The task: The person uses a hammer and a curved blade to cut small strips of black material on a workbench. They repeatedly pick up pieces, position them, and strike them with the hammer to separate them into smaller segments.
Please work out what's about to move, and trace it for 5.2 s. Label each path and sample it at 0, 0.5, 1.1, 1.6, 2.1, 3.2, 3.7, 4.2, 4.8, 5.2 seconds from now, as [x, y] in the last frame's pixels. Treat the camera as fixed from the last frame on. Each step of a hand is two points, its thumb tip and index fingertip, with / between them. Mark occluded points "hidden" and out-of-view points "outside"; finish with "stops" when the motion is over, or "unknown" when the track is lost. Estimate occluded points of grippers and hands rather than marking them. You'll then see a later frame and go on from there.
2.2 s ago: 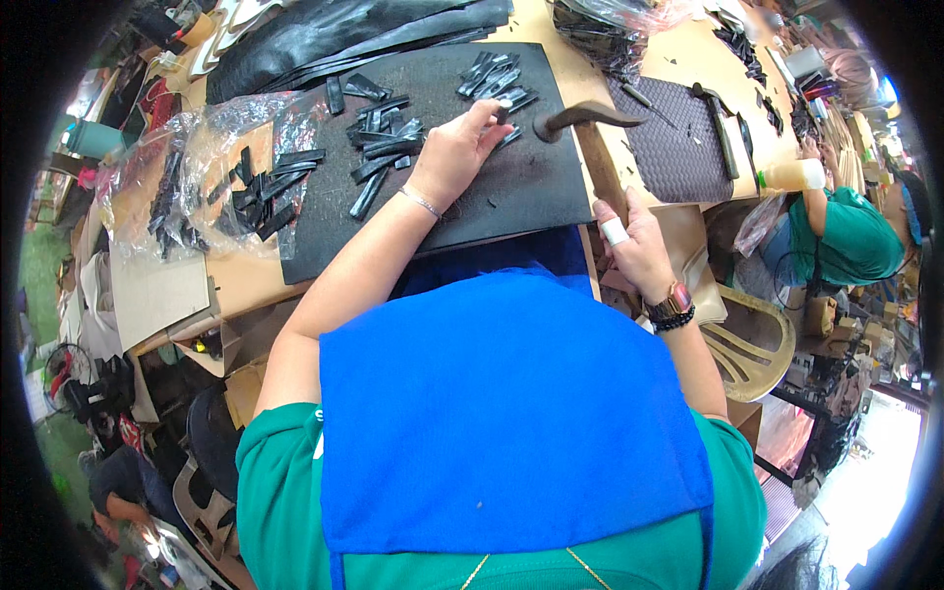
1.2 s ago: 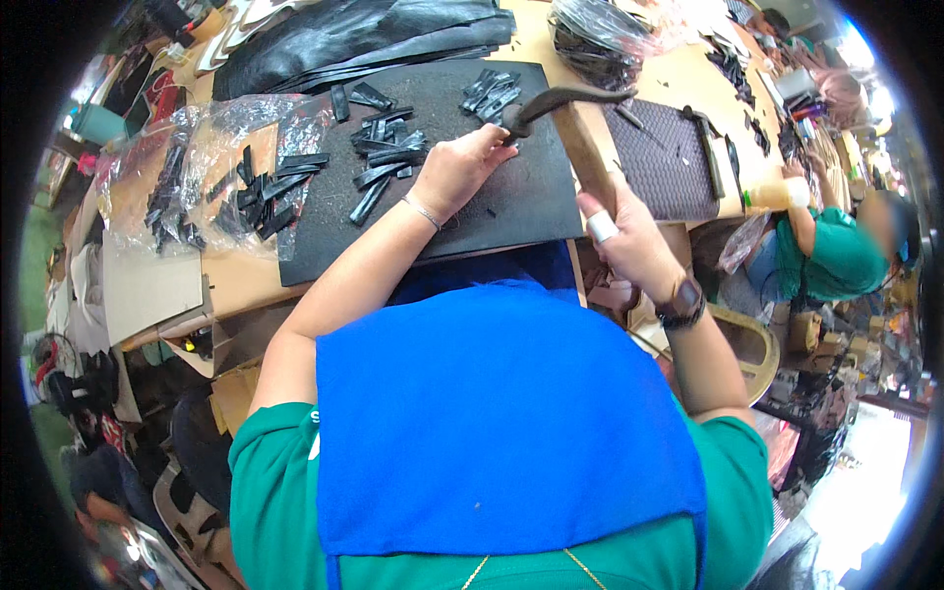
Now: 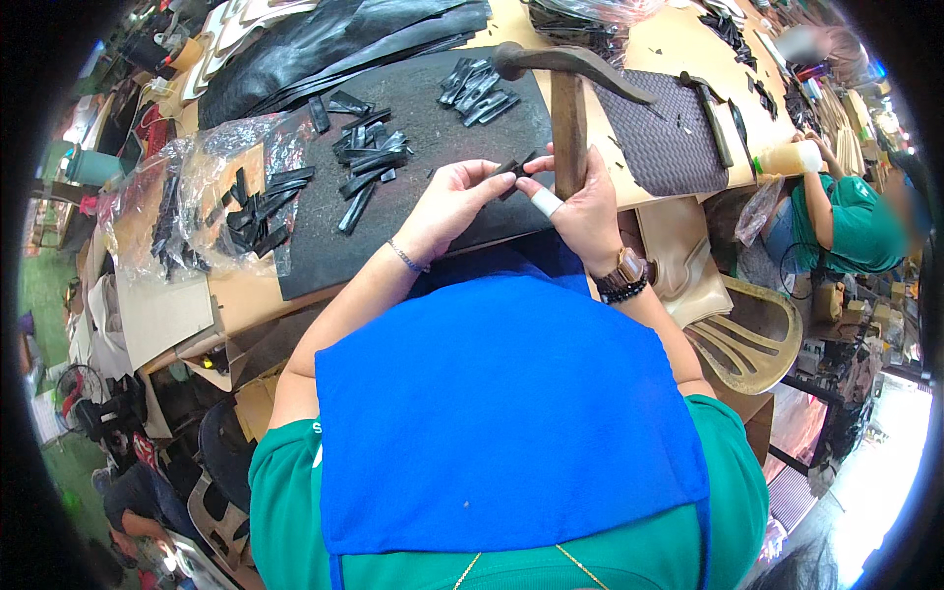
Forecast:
wooden-handled hammer: [568, 106] [609, 125] [534, 170] [514, 204] [577, 179] [581, 181] [583, 158] [575, 51] [540, 162] [560, 168]
small metal punch: [503, 170] [429, 86] [350, 99] [476, 116] [460, 153] [471, 129] [481, 126] [485, 129] [410, 104] [444, 108]
small black strip: [519, 174] [500, 109] [500, 109] [500, 109] [500, 109] [500, 109] [500, 109] hidden hidden hidden
small black strip: hidden hidden hidden [470, 153] [477, 153] [471, 155] [471, 155] [471, 155] [471, 155] [441, 103]
left hand: [511, 177]/[514, 179] [454, 99]/[431, 88] [353, 106]/[347, 96] [489, 127]/[486, 112] [472, 156]/[462, 137] [474, 131]/[467, 116] [483, 144]/[478, 128] [486, 144]/[480, 128] [435, 116]/[438, 111] [461, 117]/[439, 105]
right hand: [522, 184]/[549, 151] [582, 178]/[596, 159] [551, 219]/[566, 200] [544, 259]/[546, 224] [587, 233]/[596, 214] [585, 231]/[593, 213] [596, 213]/[602, 199] [591, 147]/[596, 119] [555, 213]/[571, 197] [565, 217]/[579, 210]

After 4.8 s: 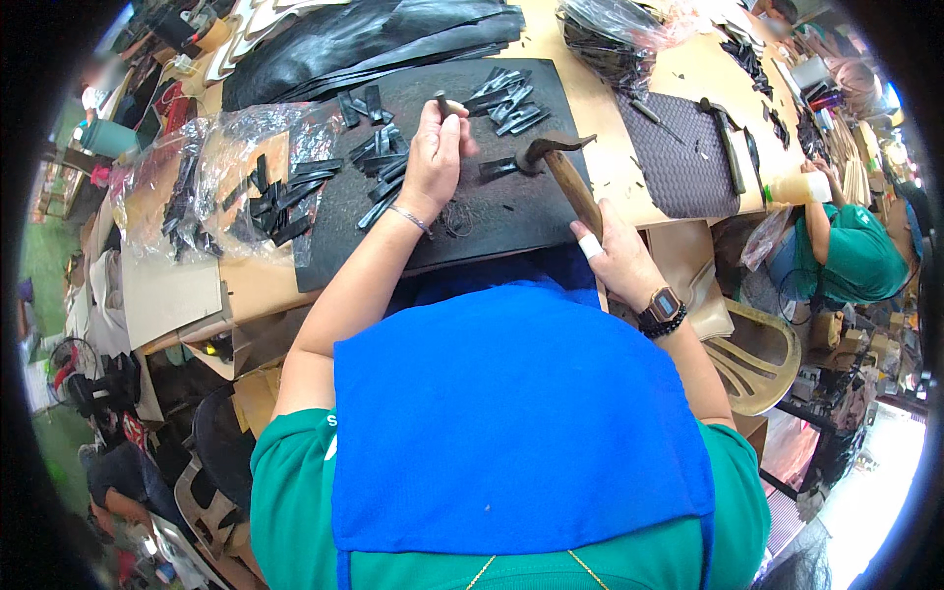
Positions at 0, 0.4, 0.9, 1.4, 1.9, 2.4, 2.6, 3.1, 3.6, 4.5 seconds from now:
wooden-handled hammer: [565, 177] [583, 185] [579, 184] [496, 187] [584, 197] [596, 198] [596, 198] [597, 198] [601, 177] [562, 174]
small metal punch: [444, 108] [476, 115] [356, 107] [333, 105] [485, 147] [473, 128] [478, 133] [484, 140] [491, 137] [481, 132]
small black strip: [499, 168] [485, 110] hidden hidden hidden hidden hidden hidden hidden hidden
small black strip: [373, 102] [373, 102] [362, 103] [350, 104] [498, 167] stops
left hand: [468, 121]/[471, 117] [492, 125]/[471, 112] [367, 111]/[349, 105] [343, 109]/[338, 103] [488, 154]/[481, 140] [476, 134]/[473, 122] [479, 140]/[475, 128] [489, 144]/[484, 132] [493, 154]/[486, 133] [486, 143]/[480, 133]
right hand: [576, 227]/[591, 213] [585, 233]/[597, 226] [583, 232]/[600, 224] [522, 231]/[537, 212] [593, 253]/[607, 236] [596, 246]/[606, 233] unknown

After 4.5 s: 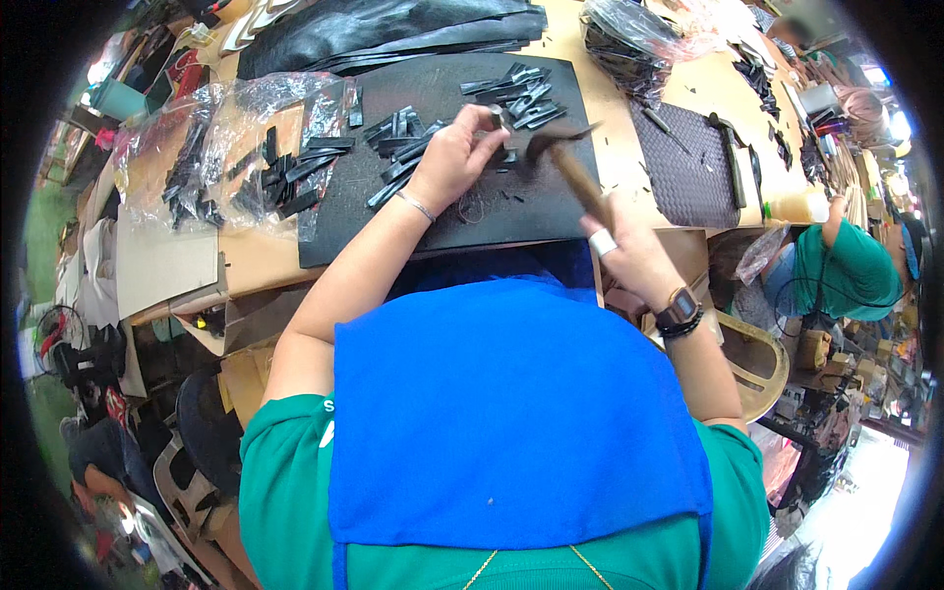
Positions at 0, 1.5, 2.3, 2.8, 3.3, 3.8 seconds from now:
wooden-handled hammer: [572, 171] [569, 204] [602, 198] [603, 199] [603, 197] [576, 124]
small metal punch: [496, 124] [482, 154] [494, 134] [499, 139] [505, 138] [510, 138]
left hand: [499, 136]/[494, 125] [491, 174]/[476, 147] [498, 139]/[495, 127] [501, 146]/[501, 134] [505, 154]/[502, 137] [508, 155]/[503, 138]
right hand: [587, 219]/[602, 208] [577, 259]/[583, 238] [600, 247]/[608, 237] [600, 247]/[609, 236] [603, 243]/[615, 237] [596, 188]/[612, 182]

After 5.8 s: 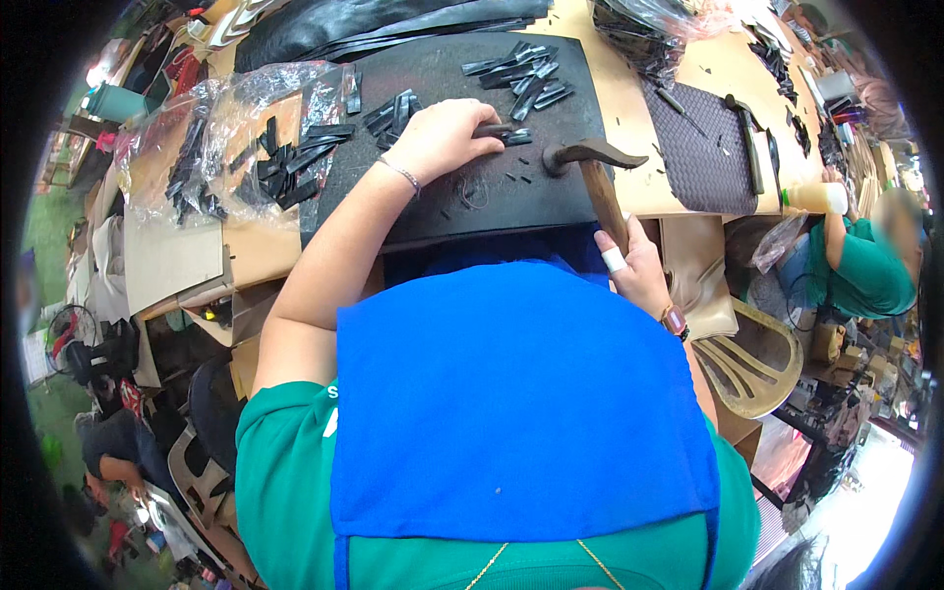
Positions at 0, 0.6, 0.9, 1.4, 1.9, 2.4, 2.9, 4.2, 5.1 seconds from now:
wooden-handled hammer: [597, 184] [557, 183] [545, 202] [605, 196] [605, 194] [607, 196] [798, 125] [608, 187] [604, 190]
small metal punch: [491, 131] [375, 138] [395, 124] [487, 82] [513, 113] [518, 116] [531, 117] [448, 76] [485, 82]
small black strip: hidden [421, 123] [436, 115] [530, 144] [530, 144] [530, 144] [530, 144] hidden hidden
left hand: [498, 144]/[489, 127] [382, 148]/[385, 127] [411, 134]/[407, 123] [488, 98]/[493, 98] [522, 116]/[511, 106] [526, 127]/[518, 111] [531, 137]/[524, 119] [476, 98]/[450, 78] [486, 96]/[497, 98]
right hand: [597, 234]/[607, 221] [567, 234]/[580, 211] [563, 252]/[570, 226] [609, 244]/[618, 224] [607, 244]/[617, 226] [606, 243]/[616, 227] [715, 165]/[703, 128] [606, 239]/[614, 225] [606, 242]/[615, 226]

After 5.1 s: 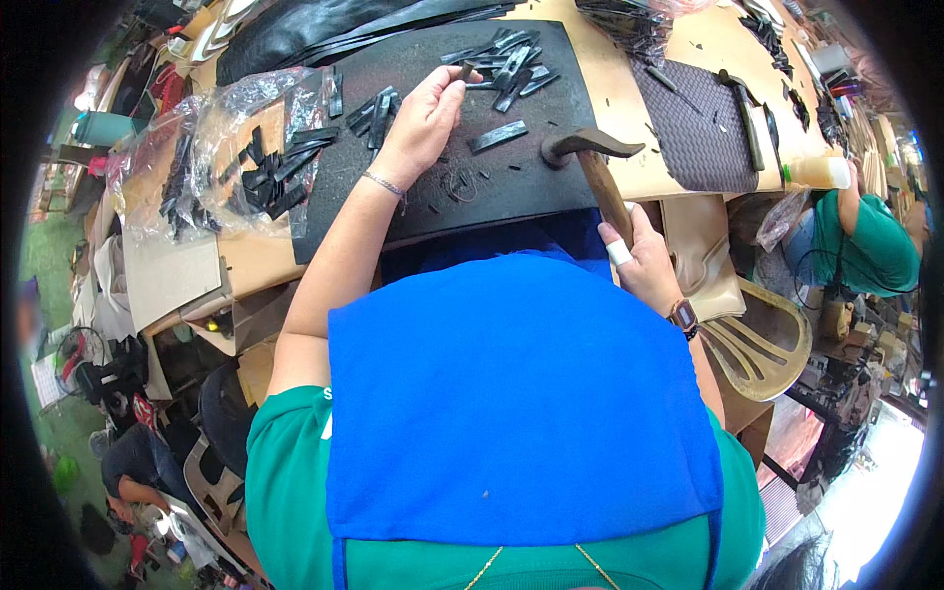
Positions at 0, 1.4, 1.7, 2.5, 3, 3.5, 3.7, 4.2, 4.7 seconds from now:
wooden-handled hammer: [597, 174] [820, 92] [705, 40] [588, 167] [591, 174] [593, 170] stops
small metal punch: [465, 72] [507, 100] [510, 102] [477, 135] [387, 135] [466, 134] [463, 91] [491, 109] [497, 109]
small black strip: hidden hidden hidden hidden [410, 120] [502, 137] stops
left hand: [466, 86]/[479, 87] [516, 122]/[501, 108] [516, 124]/[502, 112] [492, 147]/[477, 130] [404, 143]/[379, 133] [479, 142]/[464, 131] [471, 107]/[466, 101] [492, 109]/[487, 93] [500, 121]/[498, 99]
right hand: [602, 227]/[611, 210] [707, 120]/[696, 80] [644, 122]/[642, 98] [592, 215]/[605, 199] [595, 222]/[607, 205] stops

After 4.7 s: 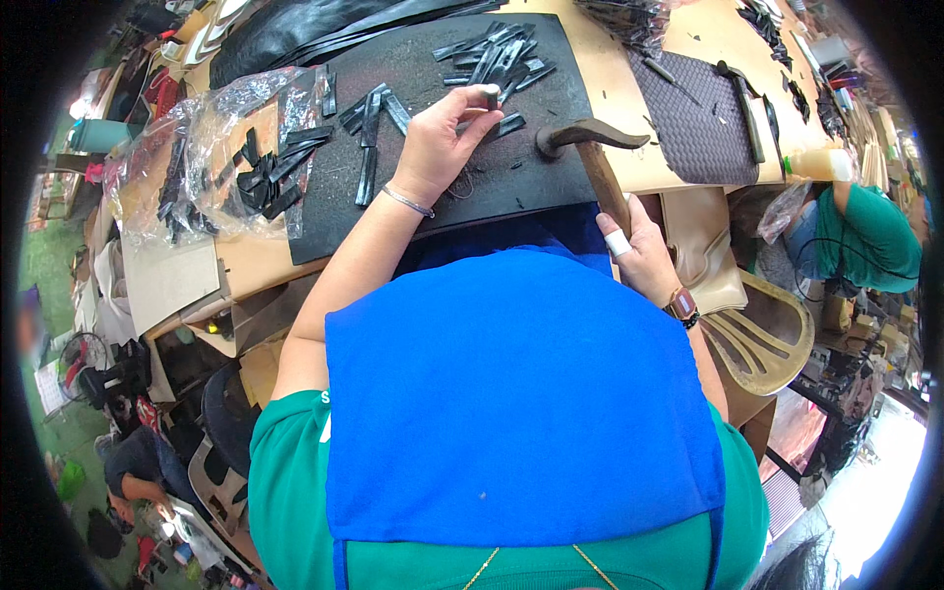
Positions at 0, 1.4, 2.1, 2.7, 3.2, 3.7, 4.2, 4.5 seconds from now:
wooden-handled hammer: [597, 168] [550, 142] [589, 172] [596, 157] [585, 157] stops
small metal punch: [493, 103] [448, 122] [382, 106] [362, 132] [480, 112] [479, 103] [495, 105] [499, 102]
small black strip: hidden hidden hidden [371, 110] [506, 135] stops
left hand: [496, 115]/[493, 93] [466, 120]/[454, 109] [416, 110]/[379, 92] [372, 141]/[358, 132] [492, 118]/[480, 107] [480, 104]/[478, 92] [500, 107]/[497, 93] [503, 114]/[498, 95]
right hand: [599, 218]/[607, 201] [564, 196]/[582, 182] [592, 214]/[607, 195] [594, 208]/[610, 192] stops

